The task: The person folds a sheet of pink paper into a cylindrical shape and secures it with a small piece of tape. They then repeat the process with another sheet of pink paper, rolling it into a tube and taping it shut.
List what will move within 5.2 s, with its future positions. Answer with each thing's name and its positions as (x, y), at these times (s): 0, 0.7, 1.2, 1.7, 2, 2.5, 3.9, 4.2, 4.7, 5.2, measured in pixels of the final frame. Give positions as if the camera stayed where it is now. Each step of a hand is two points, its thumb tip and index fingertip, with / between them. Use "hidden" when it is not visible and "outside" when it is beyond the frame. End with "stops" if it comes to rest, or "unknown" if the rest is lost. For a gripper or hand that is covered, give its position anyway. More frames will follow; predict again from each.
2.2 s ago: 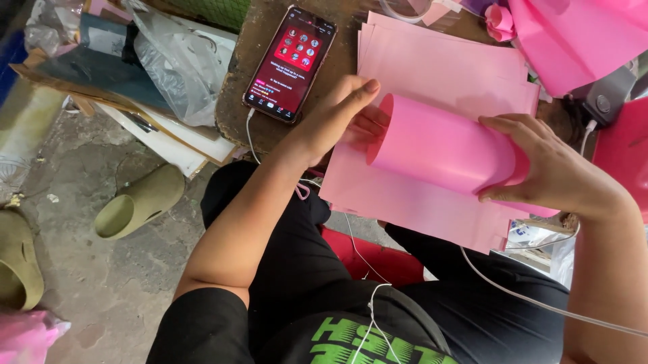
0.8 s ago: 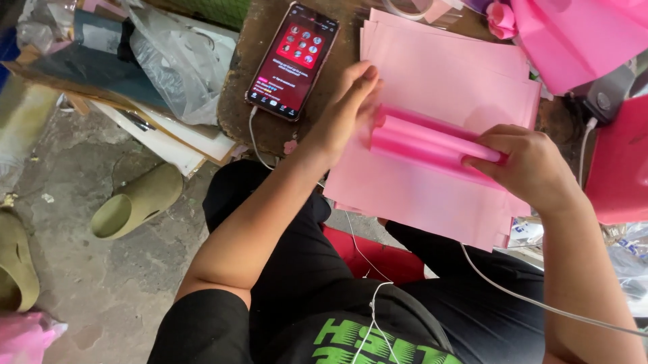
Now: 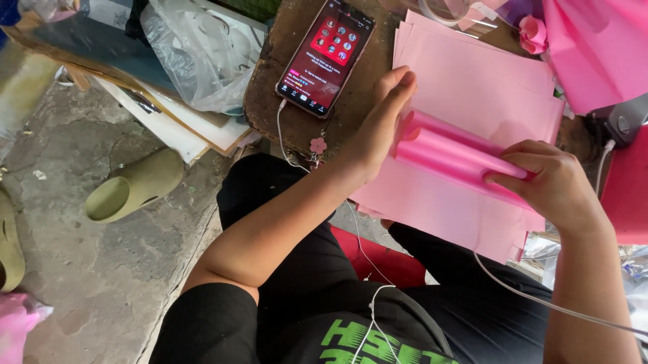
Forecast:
bright pink paper sheet: (468, 162) (469, 164) (471, 164) (484, 168) (483, 163) (467, 166) (481, 170) (477, 167) (478, 170) (489, 171)
left hand: (407, 79)/(407, 70) (379, 75)/(396, 72) (433, 108)/(434, 91) (433, 153)/(442, 132) (436, 153)/(451, 119) (397, 98)/(401, 87) (421, 146)/(439, 119) (413, 155)/(444, 115) (431, 141)/(447, 119) (447, 159)/(455, 153)
right hand: (489, 179)/(500, 161) (486, 183)/(499, 166) (487, 181)/(502, 170) (493, 186)/(502, 165) (498, 179)/(501, 158) (488, 183)/(503, 160) (498, 184)/(504, 176) (492, 176)/(502, 172) (492, 182)/(501, 178) (485, 183)/(492, 168)

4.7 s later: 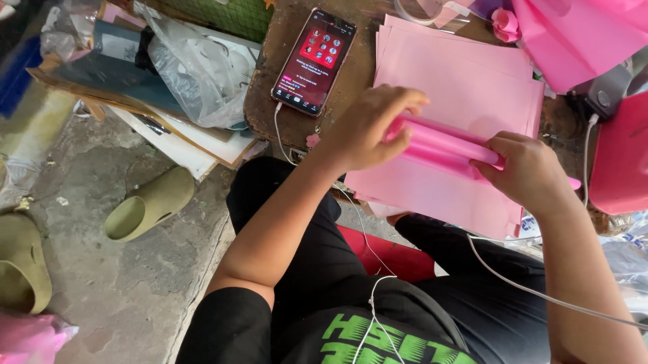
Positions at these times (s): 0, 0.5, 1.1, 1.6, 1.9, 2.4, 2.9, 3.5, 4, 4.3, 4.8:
bright pink paper sheet: (461, 151) (476, 155) (476, 156) (477, 153) (475, 153) (471, 147) (474, 152) (472, 153) (474, 156) (476, 154) (474, 151)
left hand: (411, 126)/(422, 105) (435, 147)/(442, 141) (433, 152)/(439, 137) (426, 150)/(423, 137) (424, 147)/(424, 138) (432, 147)/(429, 122) (428, 143)/(428, 138) (431, 148)/(434, 142) (431, 153)/(431, 138) (429, 151)/(440, 133) (450, 209)/(455, 142)
right hand: (480, 164)/(487, 159) (475, 167)/(479, 152) (479, 171)/(490, 162) (492, 164)/(486, 156) (488, 163)/(486, 157) (489, 161)/(488, 160) (486, 161)/(490, 158) (479, 169)/(483, 155) (502, 147)/(504, 129) (501, 137)/(493, 132) (493, 141)/(493, 132)

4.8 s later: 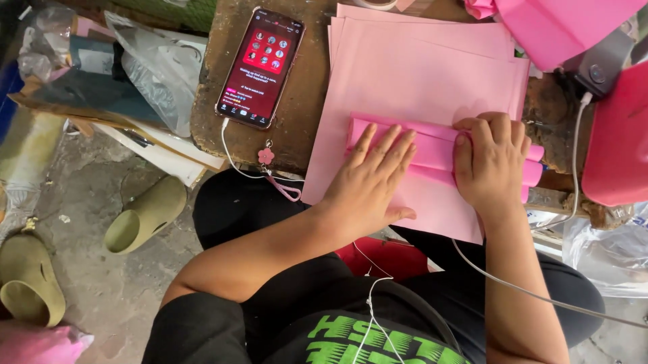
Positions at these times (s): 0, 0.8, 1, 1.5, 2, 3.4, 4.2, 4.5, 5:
bright pink paper sheet: (439, 152) (483, 162) (490, 162) (493, 158) (491, 158) (493, 158) (546, 215) (536, 259) (632, 274)
left hand: (416, 217)/(416, 145) (392, 172)/(388, 159) (377, 164)/(379, 155) (372, 164)/(375, 153) (370, 162)/(369, 151) (369, 160)/(366, 150) (379, 185)/(387, 165) (483, 259)/(486, 234) (517, 266)/(510, 256)
right hand: (461, 139)/(462, 128) (390, 161)/(401, 145) (389, 174)/(403, 148) (390, 163)/(402, 150) (384, 153)/(400, 150) (380, 148)/(387, 144) (438, 167)/(451, 197) (493, 251)/(527, 286) (561, 293)/(558, 284)

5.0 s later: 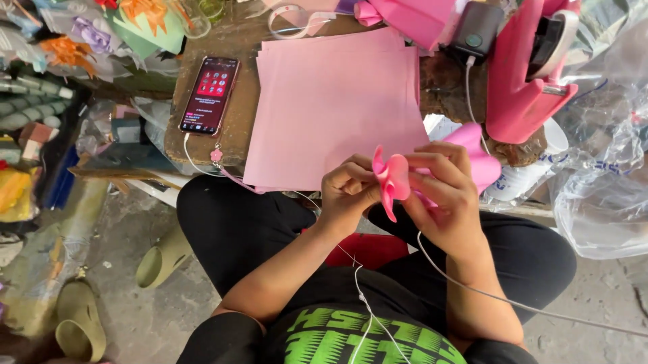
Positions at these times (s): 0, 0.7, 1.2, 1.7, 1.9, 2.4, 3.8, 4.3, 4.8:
bright pink paper sheet: (456, 162) (504, 186) (603, 199) (607, 197) (600, 195) (582, 193) (477, 185) (478, 184) (471, 176)
small piece of clear tape: hidden hidden hidden hidden (544, 80) (546, 77) (488, 144) (484, 152) (479, 139)
left hand: (388, 185)/(380, 177) (398, 172)/(387, 165) (551, 73)/(529, 73) (591, 53)/(568, 42) (565, 89)/(554, 86) (518, 108)/(539, 78) (489, 150)/(471, 142) (485, 156)/(477, 149) (479, 149)/(484, 142)
right hand: (393, 183)/(396, 179) (412, 168)/(422, 176) outside outside outside (630, 155)/(630, 170) (497, 165)/(501, 157) (489, 166)/(496, 164) (483, 154)/(500, 137)

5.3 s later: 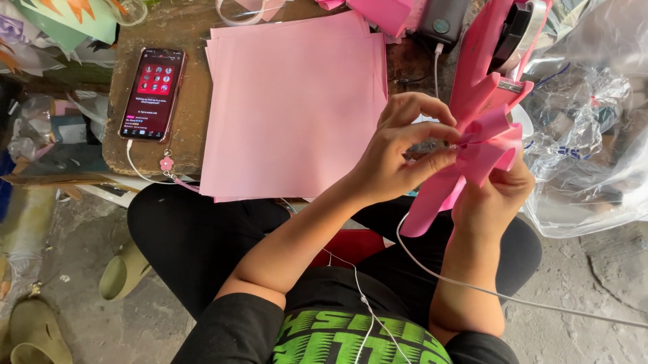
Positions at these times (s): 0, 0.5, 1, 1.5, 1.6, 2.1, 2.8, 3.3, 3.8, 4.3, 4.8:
bright pink paper sheet: (450, 178) (425, 192) (439, 189) (446, 178) (442, 182) (446, 188) (450, 184) (456, 185) (436, 190) (442, 196) (440, 173)
left hand: (458, 153)/(459, 141) (443, 144)/(449, 142) (453, 140)/(456, 138) (454, 134)/(466, 128) (454, 132)/(469, 128) (463, 145)/(472, 136) (470, 142)/(468, 135) (471, 152)/(476, 142) (453, 134)/(466, 134) (460, 137)/(452, 142) (445, 129)/(452, 117)
right hand: (464, 150)/(473, 148) (471, 156)/(455, 138) (464, 155)/(470, 152) (457, 165)/(465, 147) (463, 159)/(473, 154) (471, 149)/(493, 133) (479, 155)/(490, 190) (475, 151)/(500, 146) (468, 147)/(472, 141) (477, 151)/(472, 157) (464, 163)/(453, 143)

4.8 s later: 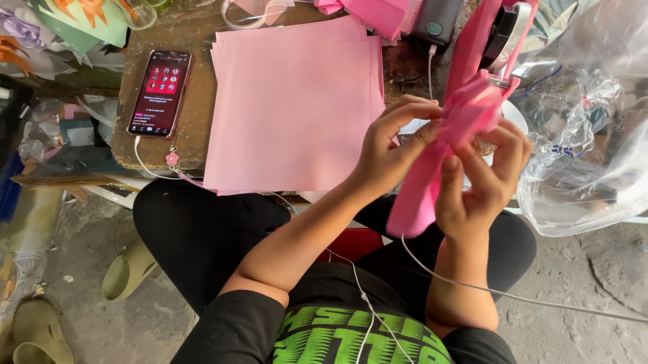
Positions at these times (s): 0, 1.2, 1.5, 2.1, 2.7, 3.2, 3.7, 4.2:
bright pink paper sheet: (433, 167) (251, 237) (245, 237) (249, 235) (248, 228) (250, 231) (248, 231) (250, 242)
left hand: (437, 127)/(444, 116) (259, 142)/(269, 139) (256, 127)/(267, 131) (261, 132)/(266, 140) (253, 134)/(268, 141) (261, 135)/(269, 148) (264, 140)/(269, 151) (281, 141)/(280, 154)
right hand: (453, 155)/(445, 138) (217, 115)/(224, 130) (199, 117)/(210, 133) (256, 136)/(252, 123) (223, 127)/(239, 112) (229, 136)/(246, 143) (241, 127)/(245, 130) (257, 148)/(252, 138)

